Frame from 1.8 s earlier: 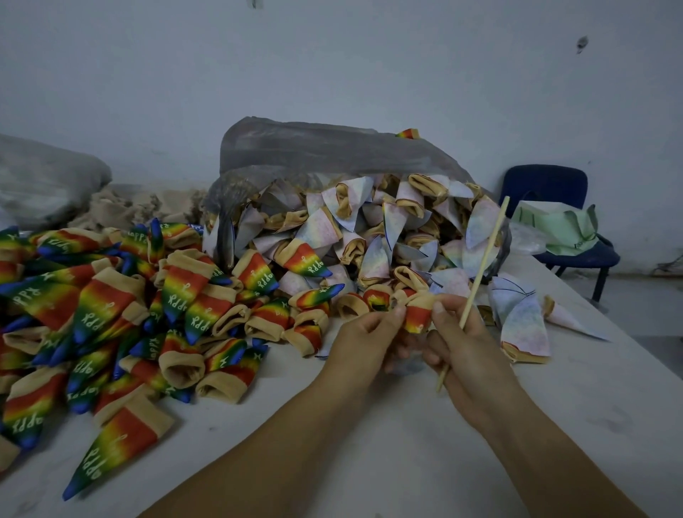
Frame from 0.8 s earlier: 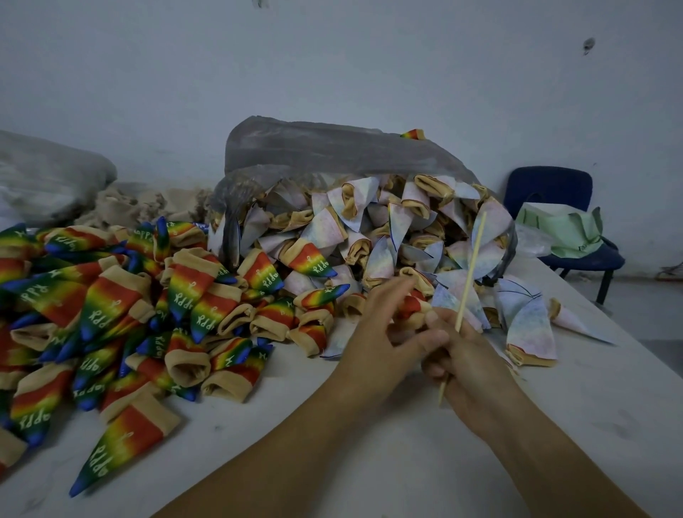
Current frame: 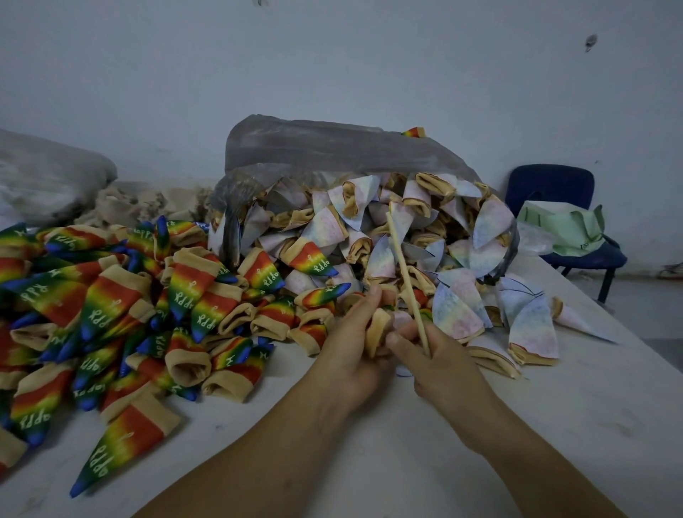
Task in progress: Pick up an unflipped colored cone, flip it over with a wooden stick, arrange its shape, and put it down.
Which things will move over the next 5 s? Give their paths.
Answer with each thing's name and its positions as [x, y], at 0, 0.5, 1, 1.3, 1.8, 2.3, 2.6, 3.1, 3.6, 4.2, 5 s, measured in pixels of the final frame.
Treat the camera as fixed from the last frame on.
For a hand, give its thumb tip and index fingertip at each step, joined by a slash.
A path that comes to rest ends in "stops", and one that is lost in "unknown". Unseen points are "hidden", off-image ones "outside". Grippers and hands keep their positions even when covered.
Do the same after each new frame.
wooden stick: [410, 290] [383, 334] [369, 342] [370, 338] [368, 339] [364, 342] [367, 340] [376, 339] [392, 337] [396, 330] [404, 333]
rainbow fabric cone: [380, 331] [323, 313] [329, 310] [338, 314] [338, 313] [336, 313] [339, 308] [338, 304] [352, 313] [349, 301] [354, 313]
left hand: [387, 288]/[399, 301] [335, 277]/[347, 274] [335, 271]/[330, 301] [352, 284]/[343, 297] [350, 283]/[336, 302] [323, 271]/[342, 302] [330, 275]/[354, 297] [362, 290]/[393, 325] [346, 289]/[378, 312] [370, 282]/[373, 329] [369, 275]/[383, 323]
right hand: [387, 330]/[391, 348] [418, 345]/[433, 378] [379, 347]/[390, 360] [383, 348]/[399, 372] [380, 353]/[406, 385] [377, 350]/[398, 391] [379, 348]/[394, 389] [379, 341]/[384, 367] [403, 349]/[403, 363] [407, 339]/[404, 352] [422, 323]/[443, 365]

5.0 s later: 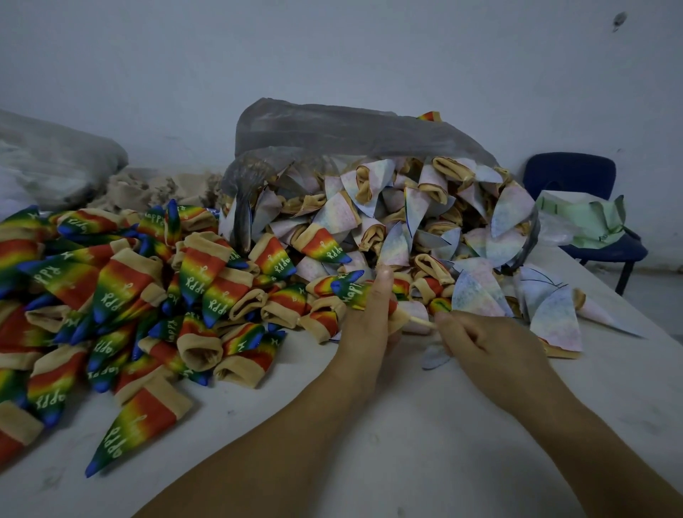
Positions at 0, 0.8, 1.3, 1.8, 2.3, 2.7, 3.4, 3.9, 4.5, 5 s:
wooden stick: [420, 323] [401, 321] [405, 316] [408, 319] [397, 320] [397, 319] [392, 322] [401, 315] [412, 313] [411, 324]
rainbow fabric cone: [368, 301] [348, 300] [340, 292] [343, 299] [343, 291] [345, 286] [347, 285] [364, 284] [385, 275] [377, 293]
left hand: [384, 262]/[398, 312] [384, 283]/[392, 311] [371, 277]/[376, 311] [386, 297]/[375, 323] [381, 289]/[379, 319] [382, 279]/[379, 317] [369, 267]/[375, 319] [339, 263]/[368, 314] [373, 279]/[388, 283] [381, 281]/[380, 274]
right hand: [440, 312]/[460, 356] [414, 321]/[421, 347] [416, 335]/[429, 343] [433, 329]/[437, 344] [421, 333]/[421, 348] [413, 327]/[411, 350] [405, 327]/[404, 363] [413, 320]/[411, 359] [431, 319]/[424, 358] [419, 330]/[427, 366]

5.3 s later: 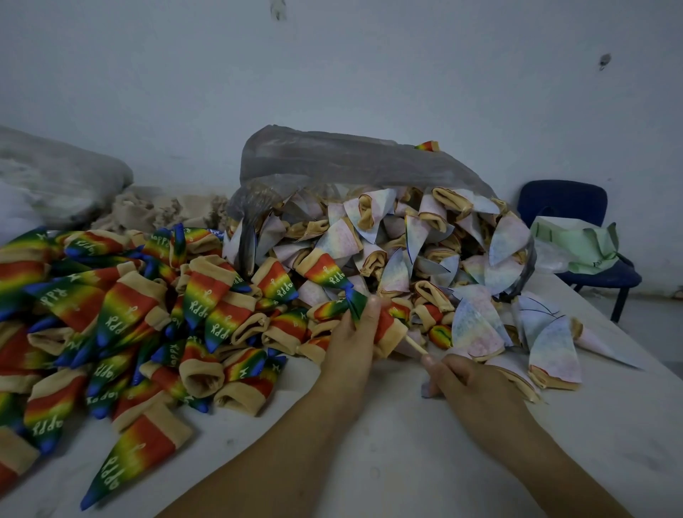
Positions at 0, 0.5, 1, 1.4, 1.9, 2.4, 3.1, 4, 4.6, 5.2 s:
wooden stick: [415, 346] [418, 343] [407, 346] [408, 349] [422, 342] [417, 341] [449, 336] [446, 342] [413, 355] [419, 356]
rainbow fabric cone: [378, 320] [380, 322] [374, 325] [375, 324] [388, 315] [370, 314] [397, 320] [394, 318] [380, 324] [386, 331]
left hand: [376, 294]/[378, 293] [369, 289]/[384, 318] [373, 297]/[384, 337] [368, 297]/[385, 334] [369, 295]/[389, 300] [353, 291]/[360, 316] [388, 307]/[405, 316] [390, 307]/[396, 307] [376, 308]/[403, 315] [387, 308]/[410, 325]
right hand: [425, 355]/[425, 387] [432, 352]/[452, 385] [428, 353]/[436, 386] [425, 355]/[429, 393] [432, 344]/[454, 398] [439, 354]/[452, 385] [455, 356]/[471, 368] [466, 348]/[482, 373] [424, 364]/[451, 396] [434, 361]/[455, 397]

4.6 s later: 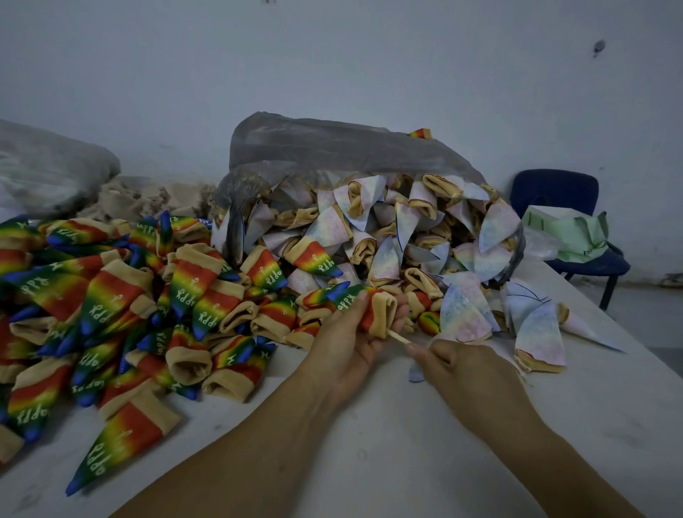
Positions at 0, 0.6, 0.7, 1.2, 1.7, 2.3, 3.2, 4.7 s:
wooden stick: [401, 340] [407, 340] [409, 344] [409, 343] [421, 332] [440, 279] [471, 278] [430, 280]
rainbow fabric cone: [369, 310] [374, 317] [374, 317] [374, 318] [378, 299] [378, 297] [266, 276] [266, 276]
rainbow fabric cone: [396, 325] [396, 325] [396, 325] [396, 325] [396, 325] [396, 325] [396, 325] [415, 320]
left hand: [364, 294]/[391, 301] [375, 293]/[399, 310] [373, 279]/[384, 306] [363, 280]/[366, 324] [399, 300]/[401, 311] [377, 292]/[397, 331] [385, 306]/[389, 286] [400, 309]/[416, 309]
right hand: [411, 348]/[438, 379] [421, 345]/[442, 380] [423, 350]/[445, 379] [419, 356]/[431, 380] [426, 341]/[441, 369] [446, 313]/[447, 339] [466, 309]/[464, 337] [426, 319]/[416, 325]

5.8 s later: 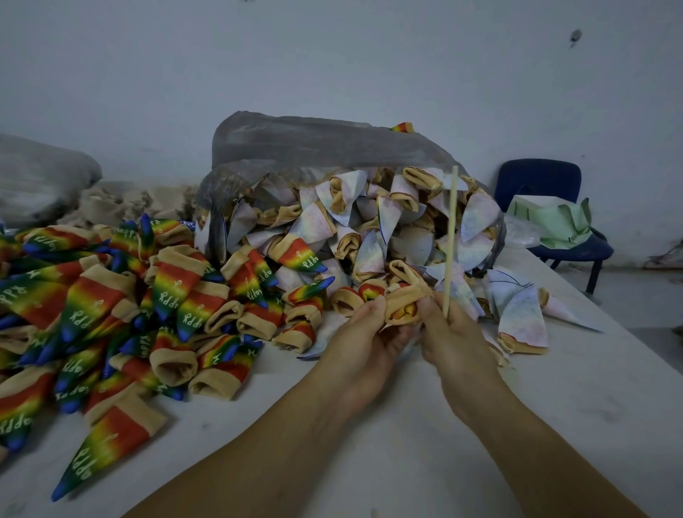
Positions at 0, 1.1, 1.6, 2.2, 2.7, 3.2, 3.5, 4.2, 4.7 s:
wooden stick: [449, 254] [437, 258] [431, 261] [427, 267] [446, 256] [450, 271] [384, 305] [357, 328] [378, 328]
rainbow fabric cone: [402, 307] [418, 319] [402, 322] [416, 329] [415, 320] [402, 318] [315, 297] [318, 309] [332, 314]
left hand: [382, 300]/[405, 297] [411, 306]/[415, 306] [394, 297]/[409, 299] [410, 316]/[418, 303] [397, 302]/[413, 300] [430, 316]/[433, 293] [301, 265]/[326, 272] [312, 263]/[323, 284] [339, 276]/[335, 304]
right hand: [421, 294]/[408, 302] [433, 294]/[422, 315] [422, 298]/[408, 321] [421, 299]/[416, 318] [433, 288]/[433, 322] [424, 292]/[407, 331] [421, 321]/[419, 348] [371, 337]/[380, 361] [386, 339]/[382, 340]

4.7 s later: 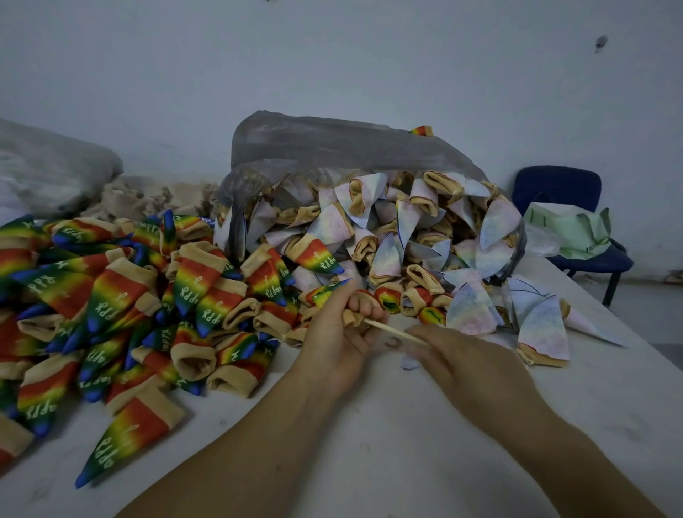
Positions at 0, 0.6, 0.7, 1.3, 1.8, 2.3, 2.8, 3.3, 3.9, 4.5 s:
wooden stick: [397, 332] [367, 342] [368, 338] [382, 331] [410, 326] [385, 336] [411, 326] [403, 321] [411, 318] [403, 329]
rainbow fabric cone: [350, 316] [322, 287] [325, 288] [350, 297] [345, 298] [358, 290] [358, 302] [359, 299] [366, 298] [365, 297]
left hand: [359, 278]/[354, 306] [349, 264]/[353, 315] [354, 273]/[361, 318] [344, 271]/[395, 304] [374, 279]/[376, 332] [366, 275]/[374, 329] [374, 290]/[388, 314] [345, 283]/[381, 320] [374, 288]/[383, 340] [371, 285]/[382, 336]
right hand: [406, 344]/[400, 344] [373, 347]/[356, 367] [376, 347]/[359, 370] [391, 339]/[380, 372] [433, 336]/[428, 349] [387, 331]/[377, 370] [423, 333]/[420, 348] [424, 331]/[422, 353] [421, 327]/[419, 351] [407, 334]/[395, 354]

